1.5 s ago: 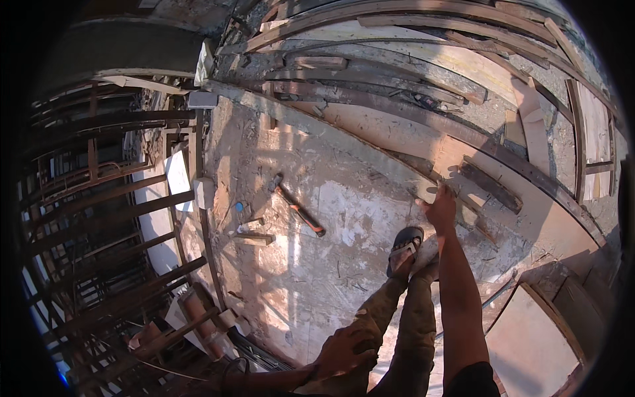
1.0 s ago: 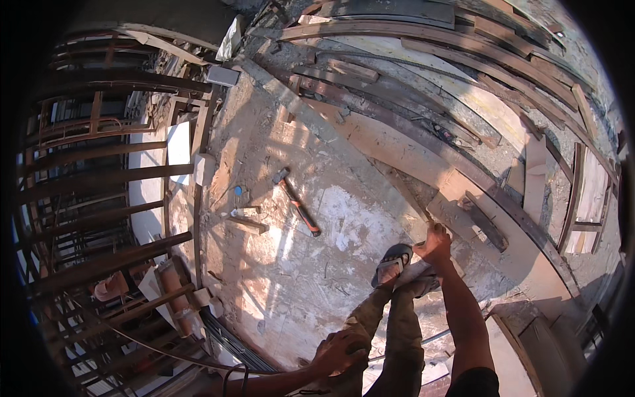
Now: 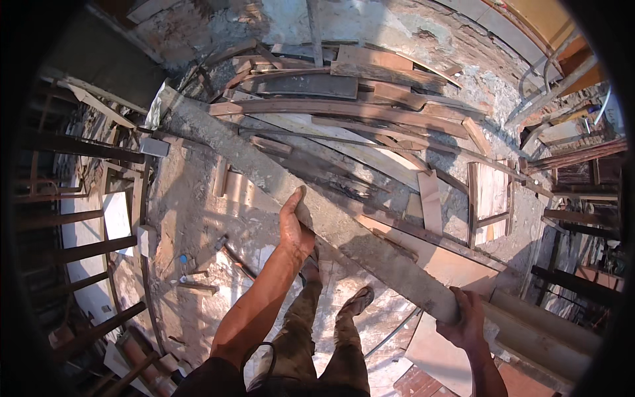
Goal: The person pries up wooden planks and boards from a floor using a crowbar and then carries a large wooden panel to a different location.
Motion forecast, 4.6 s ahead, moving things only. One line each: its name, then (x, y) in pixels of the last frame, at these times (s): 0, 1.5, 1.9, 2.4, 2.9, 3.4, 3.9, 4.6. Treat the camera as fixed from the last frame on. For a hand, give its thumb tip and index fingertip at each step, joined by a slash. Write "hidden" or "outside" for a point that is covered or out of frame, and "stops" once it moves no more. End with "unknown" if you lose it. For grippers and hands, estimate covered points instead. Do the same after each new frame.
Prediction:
long grey cement-stained plank: (313, 208) hidden hidden hidden hidden hidden (361, 84) (361, 84)
short dark wood piece: (395, 244) (393, 247) (390, 177) hidden hidden hidden hidden hidden
wide tan plywood sheet: (442, 263) (442, 263) (442, 263) (442, 263) (413, 253) (425, 271) (435, 303) (465, 211)
left hand: (300, 188)/(312, 184) (320, 332)/(312, 322) (324, 334)/(315, 325) (311, 327)/(307, 318) (304, 319)/(302, 312) (314, 322)/(309, 316) (318, 325)/(308, 319) (259, 295)/(258, 294)
right hand: (443, 319)/(456, 287) (387, 250)/(391, 239) (401, 191)/(407, 175) (376, 245)/(380, 251) (386, 253)/(376, 258) (394, 278)/(392, 278) (442, 319)/(437, 318) (521, 257)/(510, 235)

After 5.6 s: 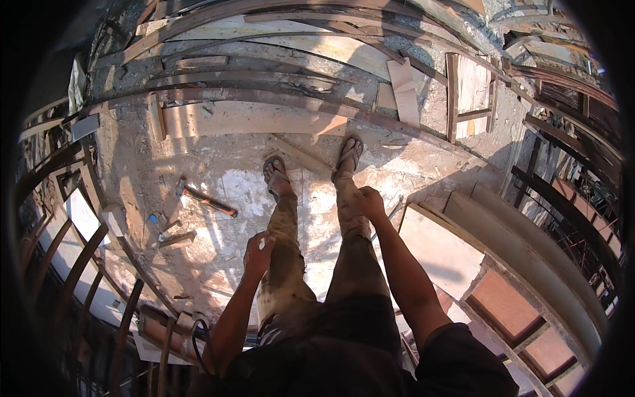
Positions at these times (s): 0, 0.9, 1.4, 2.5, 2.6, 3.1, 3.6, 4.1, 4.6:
long reddish-brown beam: (308, 102) (283, 89) outside outside stops
narrow tan plywood board: (253, 119) (253, 119) (253, 119) (253, 112) (255, 114) (251, 140) outside outside outside
left hand: (274, 241)/(267, 234) (325, 234)/(314, 232) (331, 235)/(320, 234) (308, 244)/(302, 240) (307, 244)/(301, 240) (310, 240)/(303, 239) (314, 237)/(308, 236) (313, 237)/(306, 235) (293, 228)/(288, 226)
right hand: (355, 191)/(359, 191) (382, 123)/(381, 109) (460, 15)/outside (332, 120)/(335, 99) (333, 120)/(336, 99) (336, 165)/(337, 155) outside (374, 129)/(376, 123) (326, 82)/(332, 76)

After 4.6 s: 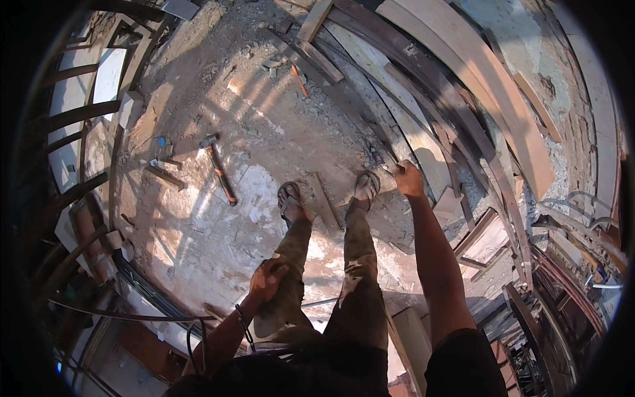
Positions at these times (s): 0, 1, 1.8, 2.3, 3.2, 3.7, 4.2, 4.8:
thin dark grey slat: (337, 94) (328, 79) hidden hidden hidden hidden hidden hidden
short reddish timber block: (322, 62) (322, 62) (322, 62) (322, 62) (317, 60) (315, 98) outside hidden
left hand: (286, 269)/(280, 263) (306, 272)/(300, 269) (302, 271)/(295, 267) (305, 272)/(300, 270) (310, 263)/(303, 258) (299, 257)/(296, 257) (284, 257)/(281, 256) (259, 254)/(257, 251)
right hand: (393, 169)/(399, 167) (371, 164)/(379, 144) (405, 171)/(416, 160) (404, 163)/(410, 154) (334, 95)/(336, 79) (317, 109)/(319, 117) (415, 96)/(427, 89) (336, 341)/(334, 345)

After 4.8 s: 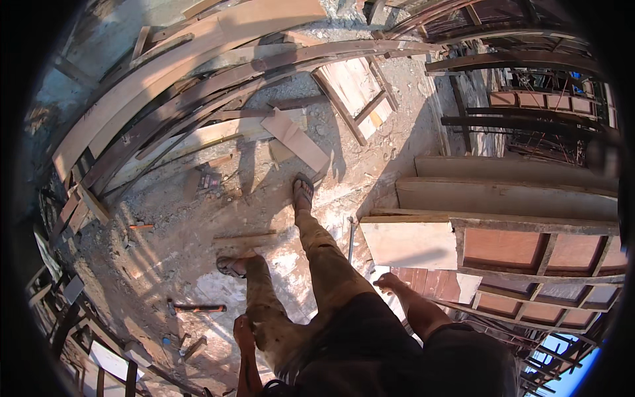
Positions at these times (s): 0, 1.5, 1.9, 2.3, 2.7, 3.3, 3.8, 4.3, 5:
small wood-framed plywood panel: (354, 94) (386, 92) (369, 164) (303, 280) (292, 282) (273, 222) (290, 233) (296, 269) (296, 272)
left hand: (245, 317)/(246, 316) (283, 301)/(275, 303) (261, 298)/(253, 295) (249, 314)/(235, 288) (261, 316)/(250, 297) (277, 254)/(254, 228) (317, 257)/(293, 235) (322, 295)/(323, 283) (301, 297)/(292, 285)
right hand: (371, 283)/(377, 285) (416, 104)/(416, 99) (429, 168)/(431, 158) (383, 305)/(381, 283) (350, 282)/(351, 267) (344, 319)/(345, 315) (336, 319)/(334, 318) (347, 282)/(331, 283) (320, 278)/(318, 277)

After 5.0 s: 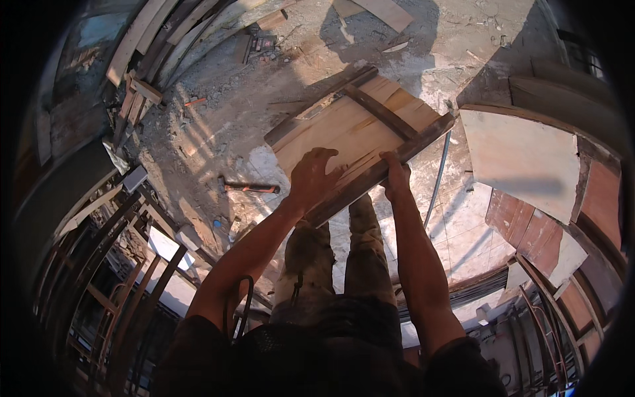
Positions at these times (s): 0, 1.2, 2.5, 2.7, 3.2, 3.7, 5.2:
small wood-framed plywood panel: (357, 144) (396, 120) (497, 172) (488, 161) (501, 172) stops
left hand: (343, 169)/(333, 149) (419, 111)/(414, 116) (301, 194)/(297, 187) (296, 197)/(290, 189) (301, 200)/(297, 191) (274, 308)/(280, 284) outside
right hand: (384, 152)/(385, 155) (475, 153)/(477, 144) (520, 218)/(522, 213) (518, 204)/(521, 201) (462, 213)/(467, 208) (431, 240)/(430, 237) (216, 170)/(220, 166)

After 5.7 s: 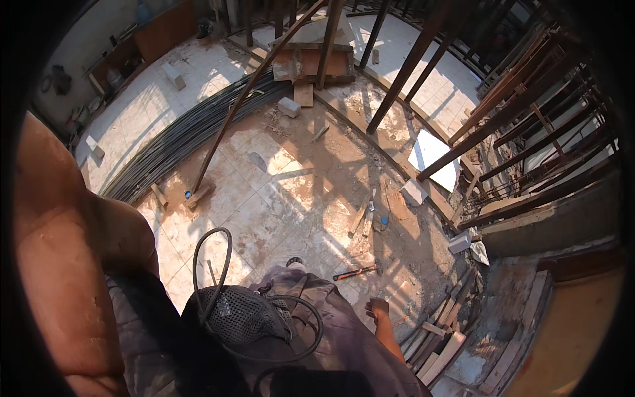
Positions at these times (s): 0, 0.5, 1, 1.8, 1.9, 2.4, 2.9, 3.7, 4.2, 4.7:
reddish formwork panel with battens: (312, 64) (312, 64) (312, 64) (312, 64) (312, 64) (312, 64) (313, 64) (318, 74) (322, 75) (298, 69)
left hand: (284, 339)/(297, 253) (281, 216)/(280, 204) outside (238, 136)/(229, 135) (249, 143)/(244, 150) (222, 174)/(222, 180) (223, 100)/(221, 108) (229, 81)/(228, 90) (231, 86)/(231, 95) (223, 107)/(222, 114)
right hand: (370, 299)/(369, 299) (351, 267)/(355, 265) (365, 181)/(365, 184) (308, 96)/(310, 97) (301, 88)/(303, 90) (228, 64)/(227, 66) (259, 53)/(263, 52) (279, 54)/(275, 50) (286, 53)/(280, 51) (284, 31)/(277, 29)

